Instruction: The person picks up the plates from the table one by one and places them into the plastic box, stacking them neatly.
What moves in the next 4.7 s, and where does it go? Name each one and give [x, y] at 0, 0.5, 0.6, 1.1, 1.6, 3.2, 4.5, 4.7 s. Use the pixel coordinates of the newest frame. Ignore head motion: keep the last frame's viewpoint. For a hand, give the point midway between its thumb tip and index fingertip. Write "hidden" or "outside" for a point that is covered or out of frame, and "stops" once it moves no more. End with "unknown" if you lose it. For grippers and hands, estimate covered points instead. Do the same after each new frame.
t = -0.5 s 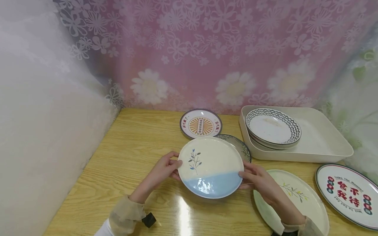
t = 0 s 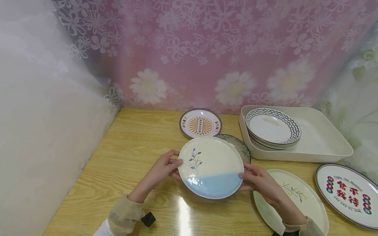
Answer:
cream and blue plate: [211, 167] [217, 160] [220, 158] [248, 129] [272, 122] hidden [274, 124] [274, 125]
left hand: [187, 158] [191, 152] [192, 150] [194, 155] [192, 158] [192, 161] [191, 153] [189, 145]
right hand: [241, 167] [250, 159] [252, 157] [279, 138] [300, 133] unknown

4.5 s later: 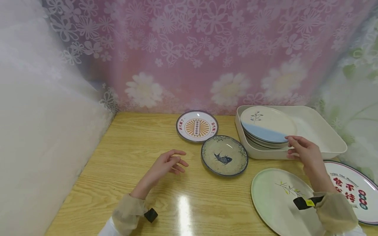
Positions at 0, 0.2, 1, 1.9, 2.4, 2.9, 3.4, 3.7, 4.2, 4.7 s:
white plate with orange sunburst: [197, 127] [197, 127] [197, 127] [194, 126] [189, 124] [201, 129] [216, 153] [217, 161] [218, 161] [225, 154]
left hand: [187, 155] [185, 147] [182, 132] [184, 134] [179, 131] [185, 133] [195, 152] [197, 160] [199, 160] [202, 152]
right hand: [290, 138] [285, 140] [258, 150] [245, 162] [244, 163] [245, 153] [246, 152] [247, 160] [250, 161] [257, 153]

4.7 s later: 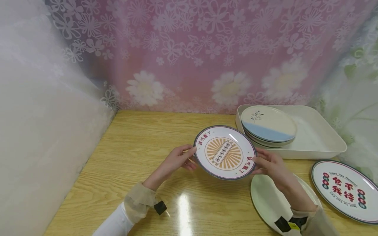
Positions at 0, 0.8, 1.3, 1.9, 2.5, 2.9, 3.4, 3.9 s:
white plate with orange sunburst: [224, 152] [265, 116] [272, 118] [272, 119] [271, 119] [276, 119] stops
left hand: [202, 151] [201, 155] [200, 157] [200, 158] [199, 158] [201, 153] [205, 150] [209, 153]
right hand: [256, 152] [290, 125] [298, 129] [296, 129] [299, 126] [299, 129] [289, 135] [269, 145]

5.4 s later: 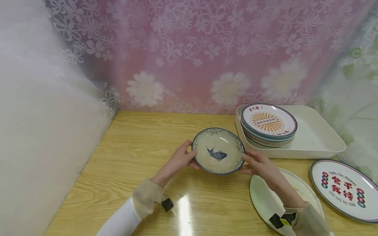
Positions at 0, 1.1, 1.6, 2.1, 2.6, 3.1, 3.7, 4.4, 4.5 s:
dish with blue fish design: [218, 151] [228, 148] [254, 118] [270, 114] [270, 116] stops
right hand: [245, 152] [255, 150] [277, 126] [290, 122] [291, 123] [288, 123] [294, 124] stops

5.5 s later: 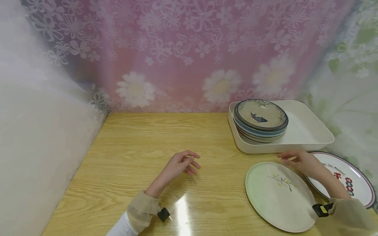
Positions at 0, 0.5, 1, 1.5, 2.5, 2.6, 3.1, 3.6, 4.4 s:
pale green plate with yellow sprig: [281, 197] [281, 197] [281, 197] [276, 196] [240, 171] [234, 171] [227, 173] [232, 159] [260, 110]
left hand: [201, 157] [200, 158] [201, 159] [201, 159] [210, 160] [209, 160] [203, 160] [206, 147] [233, 110]
right hand: [282, 159] [281, 165] [281, 165] [279, 166] [266, 157] [262, 157] [256, 159] [265, 145] [273, 141]

